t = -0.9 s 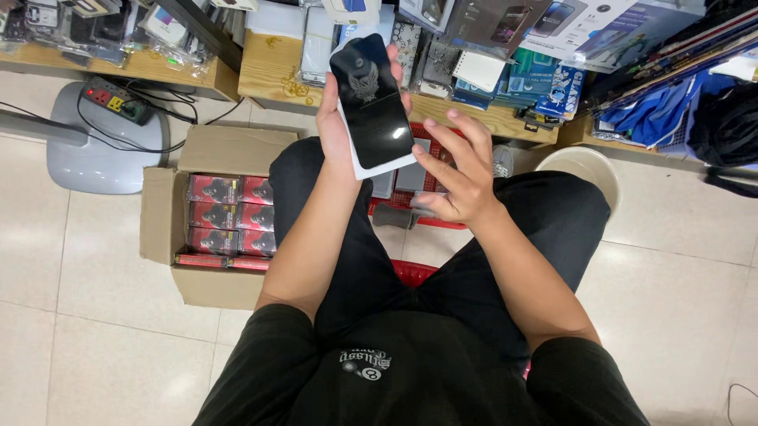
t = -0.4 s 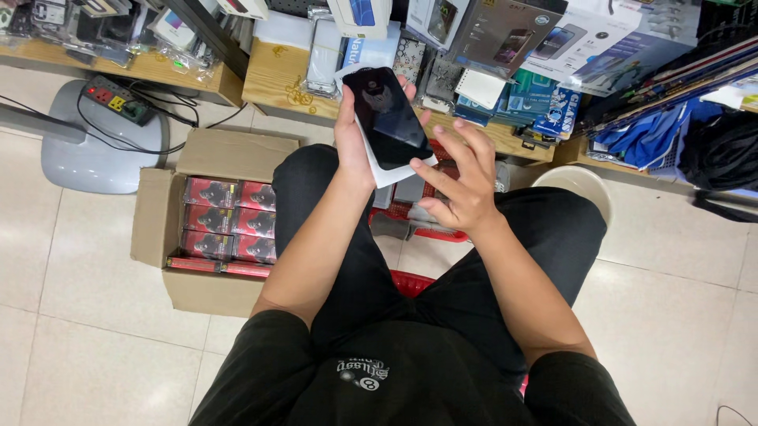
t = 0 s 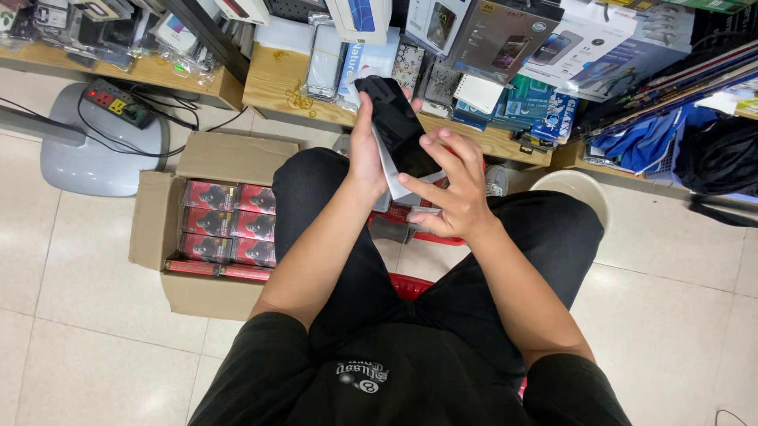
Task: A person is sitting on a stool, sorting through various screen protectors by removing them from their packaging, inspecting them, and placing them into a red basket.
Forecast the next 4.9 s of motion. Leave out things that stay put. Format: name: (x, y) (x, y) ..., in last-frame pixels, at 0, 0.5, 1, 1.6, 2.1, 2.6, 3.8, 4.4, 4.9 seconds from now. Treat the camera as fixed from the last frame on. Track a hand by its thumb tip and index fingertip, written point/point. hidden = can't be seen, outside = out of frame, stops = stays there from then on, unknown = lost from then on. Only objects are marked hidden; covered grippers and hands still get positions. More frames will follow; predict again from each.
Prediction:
black glass screen protector: (399, 128) (429, 150) (454, 163) (462, 162) (506, 157) (501, 158) (496, 155) (496, 155) (503, 149)
white paper sleeve: (387, 154) (415, 152) (447, 151) (448, 148) (403, 135) (402, 135) (408, 138) (409, 138) (416, 143)
left hand: (365, 92)/(403, 88) (414, 134)/(426, 86) (466, 192)/(449, 105) (467, 188)/(447, 105) (415, 123)/(396, 89) (416, 124)/(395, 88) (421, 124)/(408, 94) (422, 125)/(412, 94) (421, 129)/(421, 104)
right hand: (410, 223)/(398, 180) (438, 212)/(417, 162) (480, 186)/(461, 134) (475, 163)/(468, 110) (570, 129)/(511, 85) (559, 128)/(514, 90) (548, 123)/(503, 96) (549, 123)/(505, 96) (559, 114)/(525, 88)

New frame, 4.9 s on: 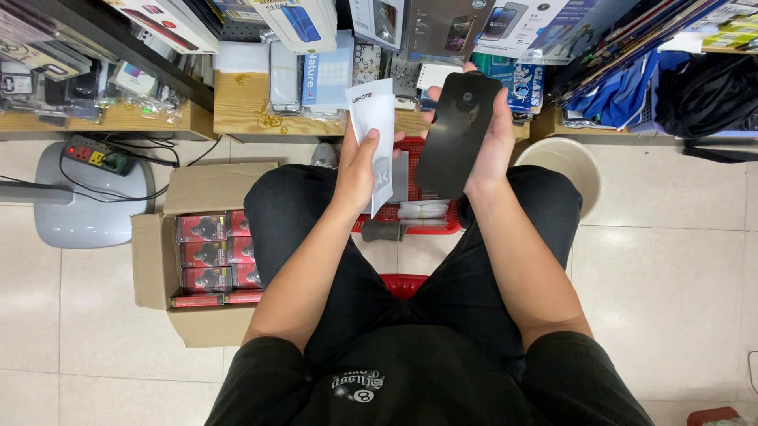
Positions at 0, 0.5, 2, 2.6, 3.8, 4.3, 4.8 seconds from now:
black glass screen protector: (457, 135) (439, 132) (490, 139) (475, 141) (419, 161) hidden hidden
white paper sleeve: (374, 144) (420, 148) (404, 219) (412, 219) (409, 203) (390, 180) (390, 158)
left hand: (374, 130)/(372, 105) (423, 159)/(428, 125) (435, 190)/(430, 193) (439, 193)/(434, 197) (420, 164)/(420, 166) (400, 140)/(397, 139) (389, 138)/(369, 100)
right hand: (503, 90)/(466, 70) (437, 108)/(449, 84) (560, 77)/(487, 76) (539, 75)/(471, 75) (463, 97)/(408, 108) (402, 148)/(394, 130) (395, 154)/(397, 108)

